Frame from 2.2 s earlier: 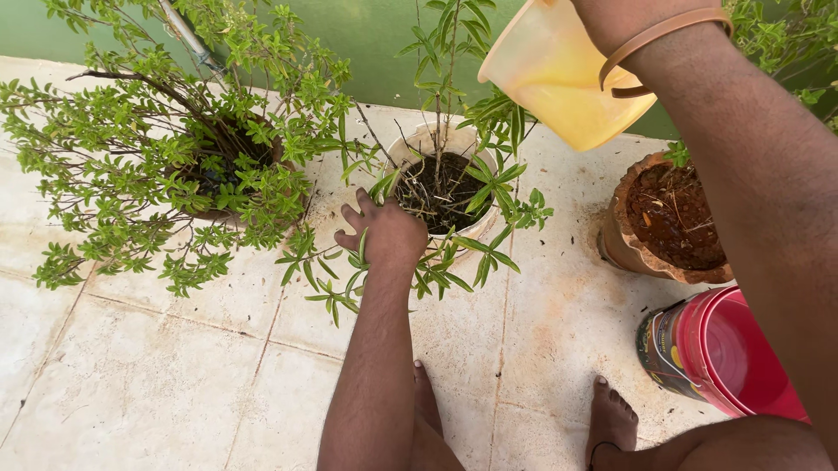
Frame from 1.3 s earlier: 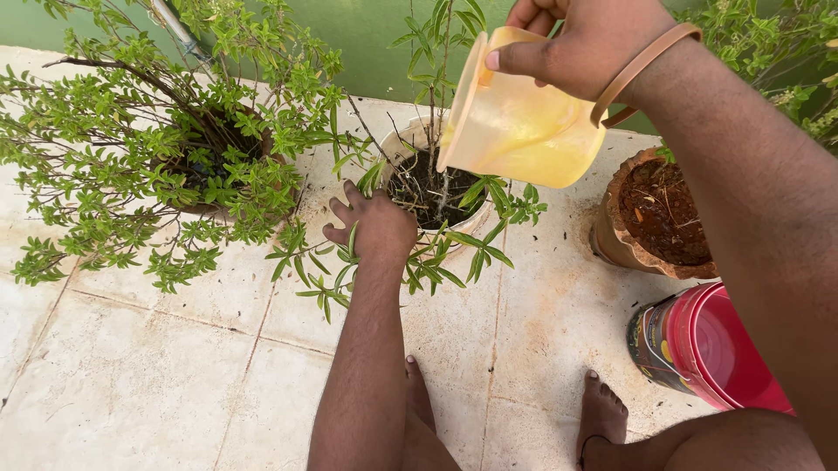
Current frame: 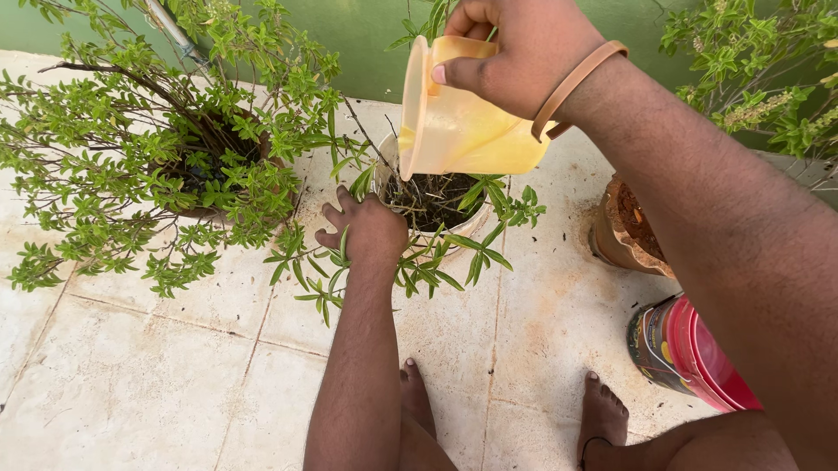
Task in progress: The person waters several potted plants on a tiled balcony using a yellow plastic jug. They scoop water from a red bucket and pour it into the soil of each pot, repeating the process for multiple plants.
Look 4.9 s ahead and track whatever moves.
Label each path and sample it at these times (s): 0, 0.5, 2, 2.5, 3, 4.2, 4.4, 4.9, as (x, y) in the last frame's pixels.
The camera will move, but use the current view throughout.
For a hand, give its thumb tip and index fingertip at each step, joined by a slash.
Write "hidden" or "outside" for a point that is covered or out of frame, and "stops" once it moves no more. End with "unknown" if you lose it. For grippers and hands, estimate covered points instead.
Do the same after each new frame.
yellow plastic jug: (471, 118) (537, 120) (539, 79) (491, 38) (651, 87) (628, 287) (610, 271) (658, 271)
left hand: (388, 226)/(370, 208) (391, 223)/(372, 205) (395, 216)/(374, 200) (395, 217)/(376, 201) (406, 211)/(392, 194) (441, 227)/(432, 197) (442, 226)/(433, 196) (433, 214)/(418, 196)
right hand: (442, 76)/(456, 47) (497, 75)/(515, 48) (524, 65)/(540, 19) (511, 66)/(512, 36) (645, 134)/(686, 106) (615, 258)/(638, 259) (600, 279)/(619, 264) (671, 256)/(694, 249)

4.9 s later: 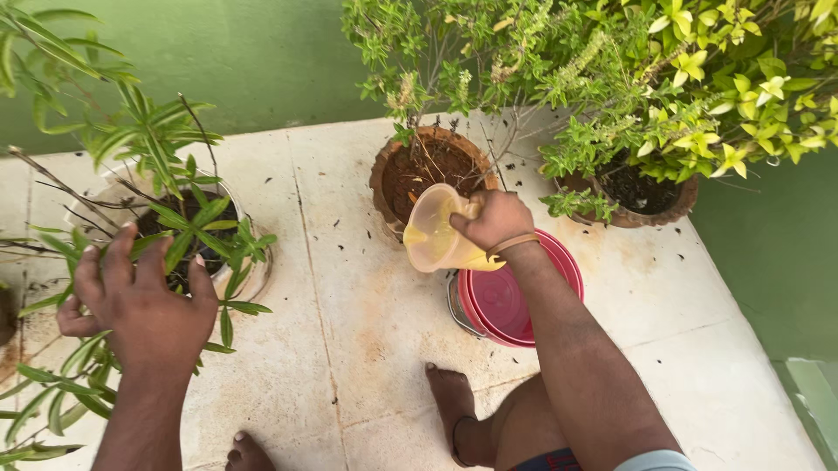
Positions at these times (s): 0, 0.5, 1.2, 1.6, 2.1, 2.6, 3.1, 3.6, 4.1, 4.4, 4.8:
yellow plastic jug: (450, 235) (508, 277) (516, 282) (510, 289) (536, 283) (446, 233) (399, 224) (413, 211) (419, 226) (404, 236) (388, 231)
left hand: (191, 274)/(165, 261) (189, 278)/(163, 264) (184, 277)/(161, 260) (186, 273)/(164, 255) (186, 267)/(152, 247) (125, 278)/(91, 247) (242, 278)/(235, 255) (279, 298)/(277, 283) (272, 289)/(266, 274) (254, 289)/(247, 275) (271, 281)/(267, 268)
right hand: (452, 220)/(473, 205) (498, 230)/(522, 232) (518, 255)/(523, 268) (522, 285)/(517, 273) (551, 274)/(556, 275) (462, 221)/(489, 238) (405, 206)/(422, 213) (423, 195)/(442, 206) (419, 212)/(438, 206) (407, 220)/(419, 214) (407, 206)/(412, 218)

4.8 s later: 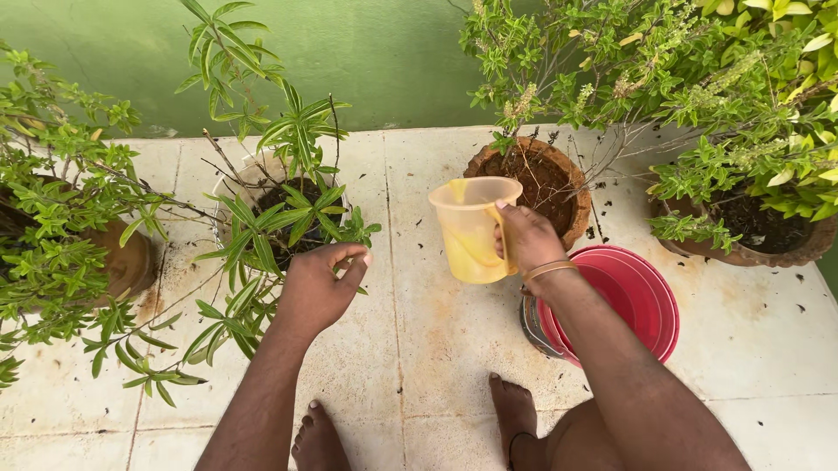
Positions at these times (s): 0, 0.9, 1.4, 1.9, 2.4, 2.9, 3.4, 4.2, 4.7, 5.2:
yellow plastic jug: (474, 230) (461, 200) (474, 160) (533, 148) (538, 141) (544, 141) (549, 143) (533, 138) (517, 129) (474, 271)
left hand: (366, 262)/(362, 250) (457, 171)/(437, 198) (493, 124)/(446, 132) (562, 117)/(522, 94) (578, 93)/(532, 69) (582, 98)/(543, 68) (593, 117)/(558, 78) (589, 146)/(572, 102) (555, 158)/(538, 122) (472, 285)/(457, 291)
right hand: (497, 207)/(499, 221) (435, 222)/(424, 203) (615, 164)/(619, 134) (650, 163)/(669, 140) (656, 156)/(672, 139) (657, 156)/(670, 140) (654, 157)/(666, 141) (657, 156)/(664, 143) (659, 158)/(667, 145) (666, 153)/(669, 145)

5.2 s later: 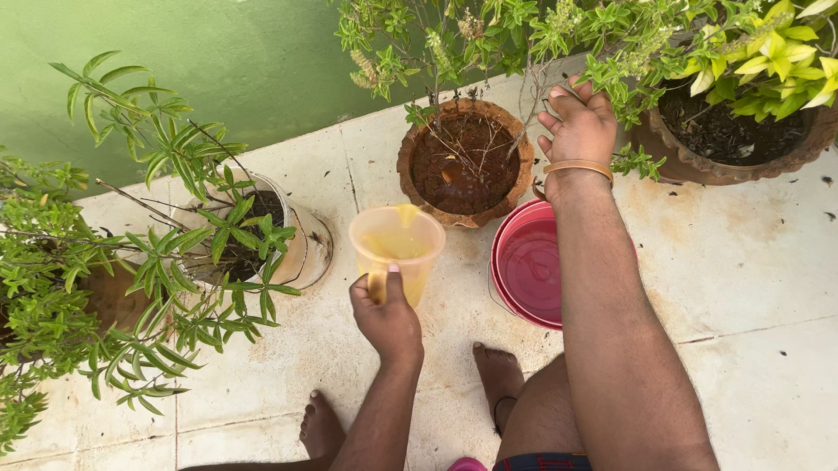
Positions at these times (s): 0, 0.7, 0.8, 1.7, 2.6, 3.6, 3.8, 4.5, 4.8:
yellow plastic jug: (397, 254) (528, 247) (535, 244) (552, 251) (486, 221) (396, 165) (389, 155) (376, 128) (397, 144)
left hand: (393, 267)/(384, 275) (521, 272)/(496, 257) (533, 267)/(508, 249) (581, 293)/(576, 271) (451, 246)/(444, 247) (398, 123)/(360, 121) (389, 104)/(353, 100) (388, 87)/(354, 77) (413, 109)/(381, 91)
right hand: (558, 94)/(569, 82) (600, 80)/(599, 78) (625, 82)/(625, 72) (631, 84)/(636, 77) (649, 80)/(641, 78) (614, 69)/(608, 67) (616, 67)/(610, 68) (608, 66)/(603, 69) (606, 68)/(604, 69)

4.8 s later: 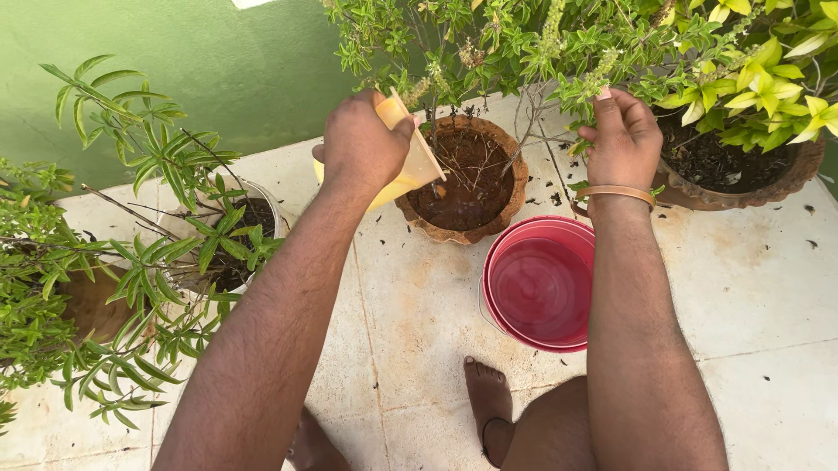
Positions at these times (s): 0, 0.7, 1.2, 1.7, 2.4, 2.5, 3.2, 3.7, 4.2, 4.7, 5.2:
yellow plastic jug: (393, 160) (434, 181) (436, 179) (436, 181) (443, 139) (430, 133) (390, 216) (347, 199) (352, 177) (451, 214) (559, 260)
left hand: (412, 126)/(379, 105) (462, 149)/(421, 129) (470, 150)/(437, 129) (469, 154)/(440, 127) (496, 105)/(462, 78) (486, 97)/(451, 67) (390, 162)/(361, 168) (406, 156)/(380, 156) (420, 147)/(398, 144) (446, 187)/(425, 193) (541, 265)/(531, 268)

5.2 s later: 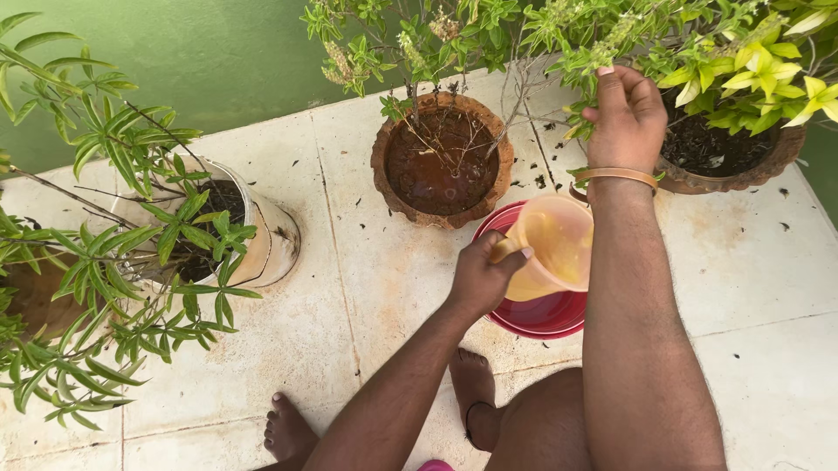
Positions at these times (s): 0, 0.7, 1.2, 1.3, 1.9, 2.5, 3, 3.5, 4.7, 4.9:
yellow plastic jug: (547, 249) (520, 268) (524, 266) (524, 270) (539, 240) (400, 231) (391, 217) (384, 191) (397, 182) (409, 186)
left hand: (529, 253)/(519, 256) (553, 294)/(541, 277) (557, 315)/(546, 303) (559, 311)/(548, 296) (521, 263)/(521, 267) (394, 237)/(394, 242) (387, 221)/(381, 227) (383, 185)/(364, 192) (404, 176)/(375, 165) (418, 182)/(391, 169)
right hand: (607, 72)/(604, 75) (611, 69)/(603, 74) (608, 68)/(600, 74) (610, 68)/(600, 73) (607, 63)/(602, 68) (567, 77)/(550, 107) (514, 136)/(484, 169) (508, 157)/(509, 163) (527, 128)/(551, 112) (527, 128)/(551, 113)

